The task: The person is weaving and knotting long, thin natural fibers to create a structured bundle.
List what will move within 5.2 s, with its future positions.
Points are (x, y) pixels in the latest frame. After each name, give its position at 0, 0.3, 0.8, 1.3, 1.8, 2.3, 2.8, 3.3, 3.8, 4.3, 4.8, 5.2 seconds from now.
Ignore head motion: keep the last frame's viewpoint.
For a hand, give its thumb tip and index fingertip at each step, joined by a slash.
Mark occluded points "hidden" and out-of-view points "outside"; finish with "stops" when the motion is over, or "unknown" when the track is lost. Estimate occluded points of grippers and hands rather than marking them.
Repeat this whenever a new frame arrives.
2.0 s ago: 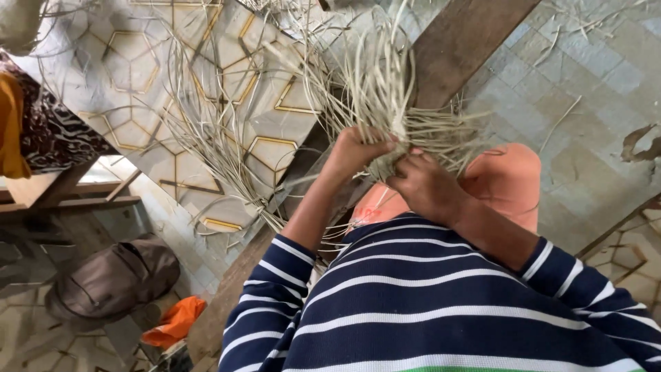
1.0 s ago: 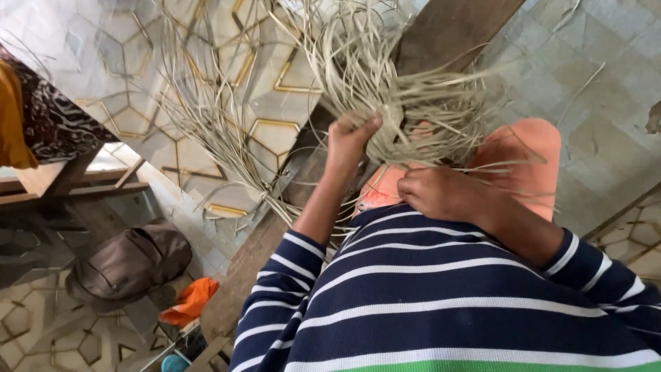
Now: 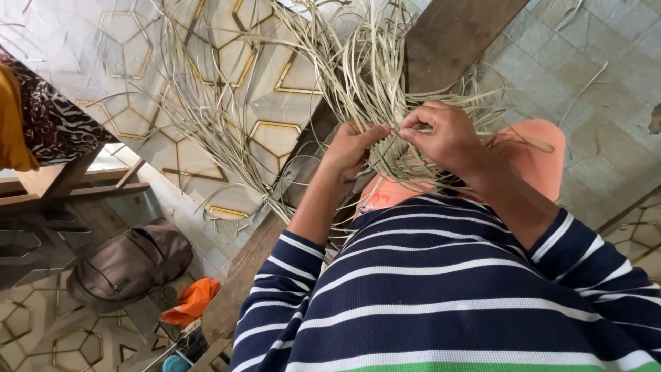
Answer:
partly woven bundle of pale fibers: (390, 134) (392, 130) (399, 124) (403, 124) (404, 122) (406, 124) (406, 124) (415, 122) (410, 124) (403, 121) stops
left hand: (384, 128)/(376, 144) (402, 137)/(390, 139) (401, 162)/(406, 182) (295, 54)/(305, 58) (262, 54)/(275, 49) (231, 52)/(245, 48) (156, 8)/(166, 7) (415, 96)/(447, 88) (405, 119)/(398, 118) (386, 134)/(388, 128) (383, 132)/(388, 123) (389, 131)/(388, 120)
right hand: (401, 134)/(402, 128) (401, 135)/(404, 129) (423, 137)/(424, 136) (439, 249)/(450, 250) (519, 289)/(531, 296) (536, 254)/(521, 246) (484, 123)/(478, 117) (446, 105)/(446, 104) (429, 111)/(432, 106) (421, 116)/(428, 114) (421, 118)/(429, 118) (422, 120)/(428, 120)

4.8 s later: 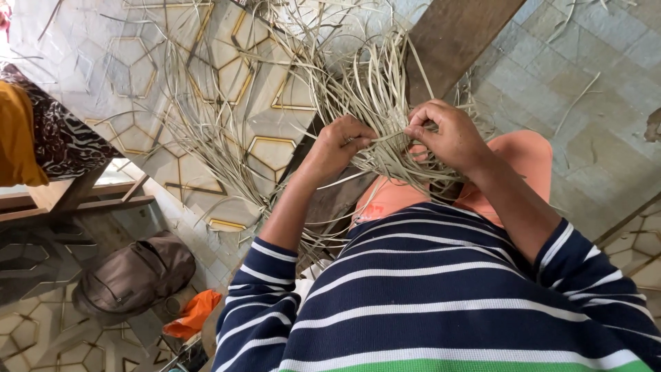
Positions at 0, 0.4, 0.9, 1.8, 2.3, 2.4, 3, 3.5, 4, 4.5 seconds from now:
partly woven bundle of pale fibers: (390, 132) (391, 133) (390, 133) (388, 136) (390, 137) (390, 137) (392, 141) (393, 142) (391, 146) (386, 146)
left hand: (370, 142)/(375, 133) (378, 141)/(376, 130) (369, 143)/(372, 136) (369, 146)/(369, 142) (376, 154)/(375, 145) (377, 154)/(375, 146) (386, 159)/(381, 151) (381, 161)/(379, 156) (374, 164)/(376, 166) (377, 166)/(378, 166)
right hand: (407, 128)/(414, 127) (408, 130)/(414, 129) (408, 133)/(414, 131) (402, 136)/(409, 134) (404, 138)/(410, 136) (404, 138)/(410, 137) (405, 140)/(410, 139) (415, 142)/(428, 139) (462, 119)/(460, 109) (390, 152)/(394, 147)

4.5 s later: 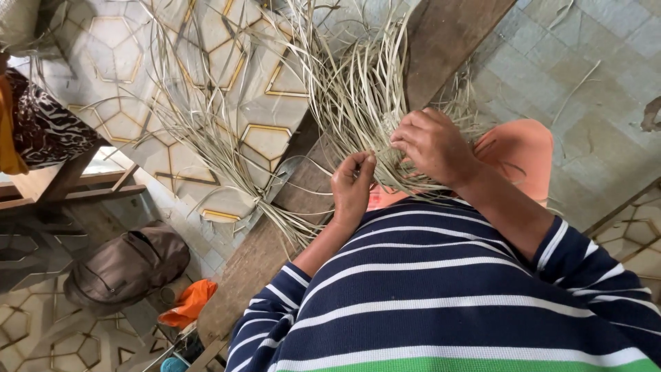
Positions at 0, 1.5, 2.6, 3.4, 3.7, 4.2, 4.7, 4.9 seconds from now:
partly woven bundle of pale fibers: (385, 136) (387, 135) (393, 141) (396, 138) (393, 139) (396, 137) stops
left hand: (376, 158)/(377, 158) (385, 163)/(386, 161) (389, 162)/(391, 153) (392, 166)/(386, 164) (392, 164)/(388, 160) (397, 164)/(395, 159) (394, 164)/(392, 160) (391, 157)/(388, 158)
right hand: (390, 143)/(394, 138) (384, 157)/(386, 152) (417, 154)/(417, 149) (411, 154)/(412, 139) (400, 157)/(404, 152) (403, 156)/(412, 155) (409, 178)/(414, 174) (412, 164)/(413, 165)

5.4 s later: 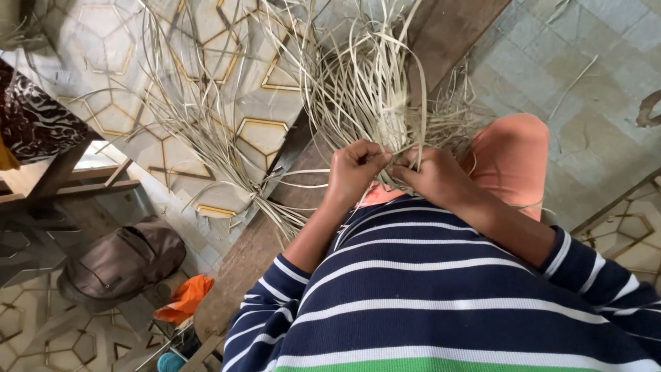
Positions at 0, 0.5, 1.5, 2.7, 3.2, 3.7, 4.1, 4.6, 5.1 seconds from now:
partly woven bundle of pale fibers: (390, 130) (390, 130) (394, 132) (396, 133) (391, 131) (394, 131) (397, 141) (390, 138) (391, 112)
left hand: (389, 158)/(385, 156) (388, 149)/(385, 147) (393, 155)/(386, 154) (388, 157)/(377, 165) (393, 159)/(380, 166) (392, 169)/(389, 164) (394, 164)/(387, 167) (372, 160)/(365, 144) (408, 141)/(407, 136)
right hand: (388, 170)/(395, 170) (400, 167)/(401, 162) (399, 168)/(401, 169) (410, 141)/(422, 145) (394, 156)/(399, 148) (393, 166)/(400, 162) (412, 165)/(419, 154) (392, 176)/(402, 168) (402, 167)/(417, 174)

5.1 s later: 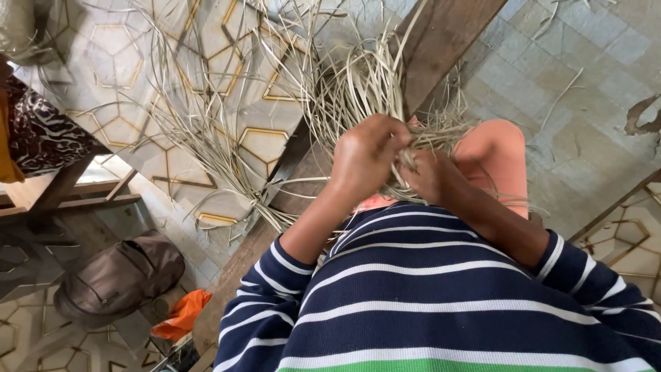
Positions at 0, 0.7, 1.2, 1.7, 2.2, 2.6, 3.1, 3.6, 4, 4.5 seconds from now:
partly woven bundle of pale fibers: (387, 116) (389, 140) (392, 137) (393, 139) (391, 141) (402, 85) (393, 121) (403, 115) stops
left hand: (403, 140)/(402, 135) (45, 26)/outside (386, 171)/(384, 149) (395, 166)/(389, 164) (388, 167)/(378, 173) (394, 111)/(396, 106) (353, 146)/(366, 167) (341, 120)/(326, 104) (363, 125)/(319, 90) (396, 134)/(388, 135)
right hand: (399, 169)/(414, 176) (392, 170)/(394, 172) (391, 169)/(398, 163) (409, 169)/(411, 137) (391, 186)/(392, 182) (415, 137)/(424, 131) (397, 165)/(409, 154) (391, 171)/(404, 161) (380, 173)/(396, 158) (402, 153)/(416, 148)

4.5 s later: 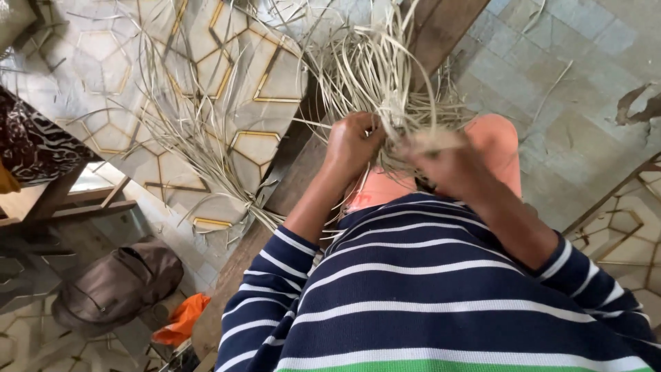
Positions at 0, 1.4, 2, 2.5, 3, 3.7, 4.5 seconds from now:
partly woven bundle of pale fibers: (391, 117) (388, 124) (389, 129) (389, 132) stops
left hand: (389, 132)/(381, 133) (371, 141)/(374, 132) (382, 155)/(371, 158) (383, 156)/(374, 157) (384, 164)/(377, 164) (380, 160)/(374, 166) (378, 154)/(373, 167)
right hand: (394, 151)/(408, 146) (386, 138)/(390, 135) (394, 147)/(409, 158) (390, 132)/(420, 153) (391, 151)/(408, 158) (388, 138)/(405, 163) (389, 154)/(402, 154)

